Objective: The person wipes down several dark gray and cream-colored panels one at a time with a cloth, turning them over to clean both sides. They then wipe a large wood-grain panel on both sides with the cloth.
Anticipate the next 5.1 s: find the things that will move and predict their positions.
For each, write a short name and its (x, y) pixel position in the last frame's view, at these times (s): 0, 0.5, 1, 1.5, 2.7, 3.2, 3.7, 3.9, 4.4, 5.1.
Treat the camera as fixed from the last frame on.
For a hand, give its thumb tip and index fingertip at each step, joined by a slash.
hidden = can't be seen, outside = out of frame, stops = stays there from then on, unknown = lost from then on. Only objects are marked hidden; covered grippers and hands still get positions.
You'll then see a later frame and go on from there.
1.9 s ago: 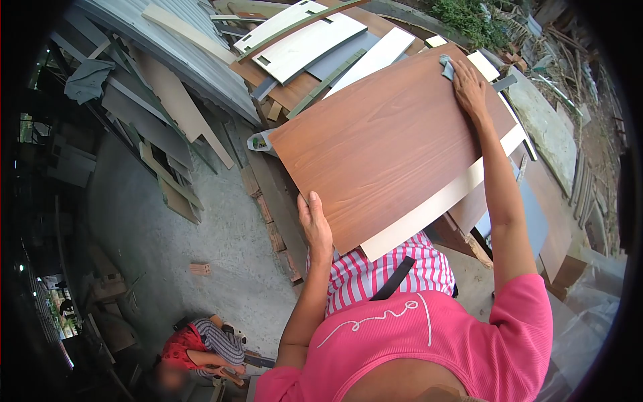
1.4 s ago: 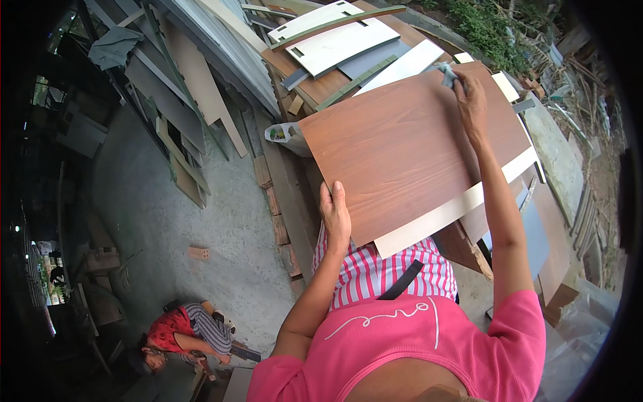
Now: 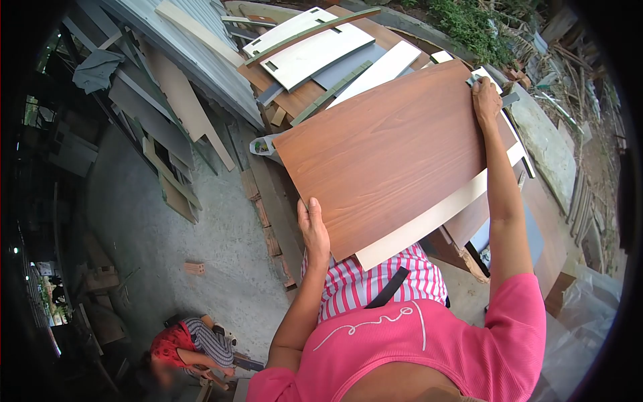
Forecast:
small blue-gray wiping cloth: (473, 80) (375, 120) (378, 125) (496, 104) (362, 166) (493, 113) (444, 141) (340, 205) (419, 151) (512, 123)
left hand: (310, 199)/(318, 197) (309, 199)/(316, 197) (304, 201)/(316, 200) (304, 201)/(314, 196) (297, 205)/(305, 191) (298, 204)/(301, 194) (296, 205)/(300, 194) (296, 204)/(306, 190) (301, 203)/(310, 195) (300, 202)/(309, 194)
right hand: (476, 82)/(481, 80) (379, 128)/(383, 120) (387, 134)/(388, 125) (497, 107)/(503, 104) (369, 179)/(370, 169) (495, 118)/(499, 113) (449, 145)/(454, 137) (351, 210)/(355, 200) (421, 162)/(425, 152) (510, 121)/(515, 121)

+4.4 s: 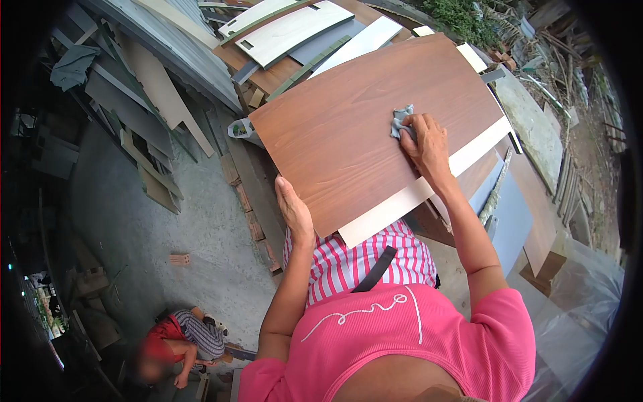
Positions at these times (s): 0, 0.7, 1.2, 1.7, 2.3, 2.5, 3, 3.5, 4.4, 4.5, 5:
large brown wood-grain panel: (374, 128) (374, 127) (373, 127) (382, 129) (407, 125) (423, 104) outside (299, 24) (325, 121) (323, 120) (333, 118)
small blue-gray wiping cloth: (402, 122) (498, 98) (497, 100) (499, 95) (514, 115) (499, 115) (431, 122) (447, 129) (418, 125) (420, 121) (430, 129)
left hand: (277, 180)/(287, 172) (276, 179)/(287, 171) (288, 200)/(267, 176) (304, 214)/(308, 196) (359, 203)/(354, 211) (399, 182)/(394, 184) outside (133, 47)/(162, 36) (219, 170)/(232, 163) (219, 168)/(233, 160) (222, 167)/(236, 159)
right hand: (404, 133)/(408, 123) (496, 96)/(502, 97) (498, 96)/(501, 97) (499, 94)/(501, 98) (506, 104)/(498, 101) (500, 159)/(491, 153) (444, 117)/(431, 115) (460, 125)/(446, 119) (432, 114)/(418, 117) (435, 111)/(419, 112) (443, 121)/(428, 113)

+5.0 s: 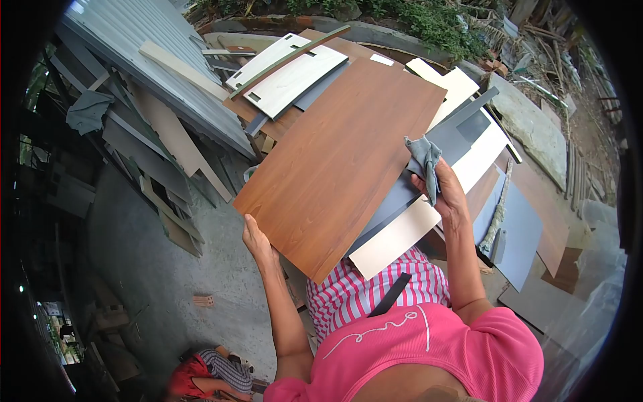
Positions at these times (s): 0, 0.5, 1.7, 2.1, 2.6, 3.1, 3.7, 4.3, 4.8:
large brown wood-grain panel: (340, 163) (374, 165) (370, 167) (371, 169) (371, 170) (374, 166) (369, 173) (372, 168) (371, 167)
small blue-gray wiping cloth: (425, 162) (463, 179) (421, 143) (491, 106) (304, 211) (425, 113) (362, 138) (357, 134) (469, 99)
left hand: (245, 215)/(257, 207) (273, 199)/(286, 194) (297, 219)/(295, 216) (295, 218)/(293, 215) (285, 227)/(290, 218) (294, 219)/(297, 217) (291, 222)/(298, 215) (293, 219)/(297, 215) (297, 218)/(304, 213)
right hand: (436, 153)/(422, 147) (475, 173)/(464, 165) (425, 148)/(431, 143) (488, 104)/(495, 104) (309, 228)/(309, 218) (430, 114)/(433, 108) (367, 131)/(365, 119) (361, 135)/(361, 126) (471, 89)/(473, 86)

